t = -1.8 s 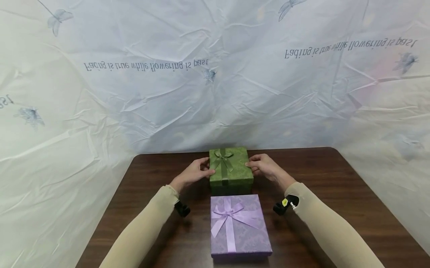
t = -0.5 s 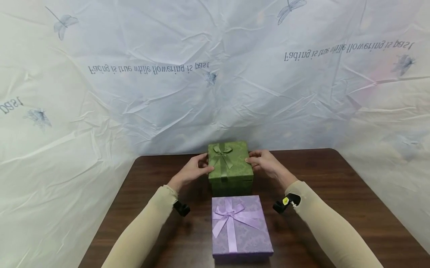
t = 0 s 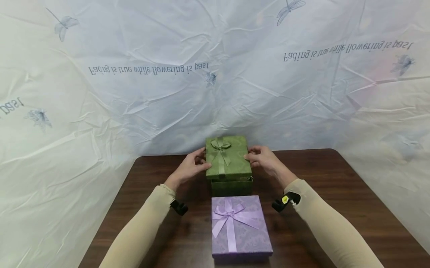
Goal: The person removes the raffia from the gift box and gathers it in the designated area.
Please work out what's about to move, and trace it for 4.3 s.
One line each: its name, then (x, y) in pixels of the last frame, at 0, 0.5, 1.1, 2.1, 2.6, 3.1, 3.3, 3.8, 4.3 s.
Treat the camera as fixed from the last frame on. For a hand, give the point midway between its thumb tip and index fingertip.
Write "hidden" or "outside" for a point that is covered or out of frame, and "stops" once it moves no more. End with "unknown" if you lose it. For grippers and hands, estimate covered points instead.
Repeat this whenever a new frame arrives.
green gift box lid: (228, 156) (226, 151) (226, 147) (225, 143) (224, 142) (225, 144) (225, 145) (228, 149) (228, 151)
right hand: (248, 152) (246, 148) (249, 144) (250, 143) (251, 145) (251, 146) (253, 145) (257, 136) (254, 140)

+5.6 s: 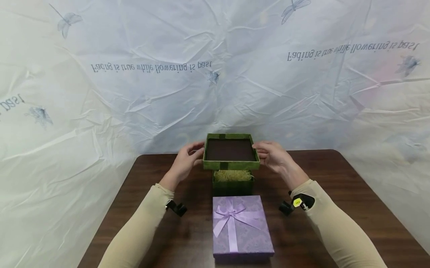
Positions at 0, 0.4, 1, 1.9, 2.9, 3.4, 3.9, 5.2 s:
green gift box lid: (230, 151) (229, 154) (214, 156) (191, 160) (177, 170) (175, 174) (174, 178) (174, 186)
left hand: (205, 146) (205, 148) (192, 150) (170, 157) (157, 169) (155, 172) (155, 176) (157, 185)
right hand: (256, 144) (254, 144) (238, 148) (213, 152) (197, 164) (193, 173) (192, 176) (195, 180)

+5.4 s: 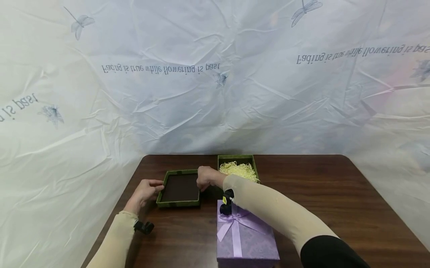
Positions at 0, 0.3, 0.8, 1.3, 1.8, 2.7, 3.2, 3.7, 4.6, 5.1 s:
left hand: (163, 186) (164, 187) (164, 188) (162, 185) (168, 179) (187, 171) (198, 169) (208, 168) (224, 173) (225, 174)
right hand: (200, 184) (199, 184) (199, 186) (197, 181) (201, 170) (218, 164) (223, 169) (227, 172) (231, 176) (234, 180)

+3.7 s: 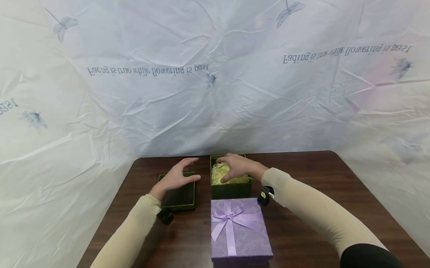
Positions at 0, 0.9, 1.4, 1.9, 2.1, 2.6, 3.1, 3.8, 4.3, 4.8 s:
left hand: (200, 169) (216, 173) stops
right hand: (219, 172) (223, 177) (227, 180) (229, 179) (229, 179) (229, 179) (230, 180) (229, 181) (228, 181) (229, 177)

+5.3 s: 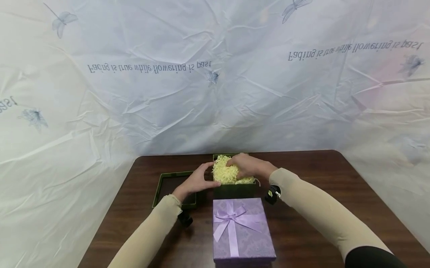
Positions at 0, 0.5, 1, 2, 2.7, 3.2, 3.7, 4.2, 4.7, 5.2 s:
bunch of pale yellow raffia: (228, 171) (229, 169) (231, 166) (236, 157) (253, 149) (271, 152) (278, 157) (284, 165) (287, 172) (289, 175)
right hand: (232, 174) (234, 169) (237, 165) (244, 154) (264, 144) (281, 147) (287, 152) (292, 159) (294, 166) (296, 170)

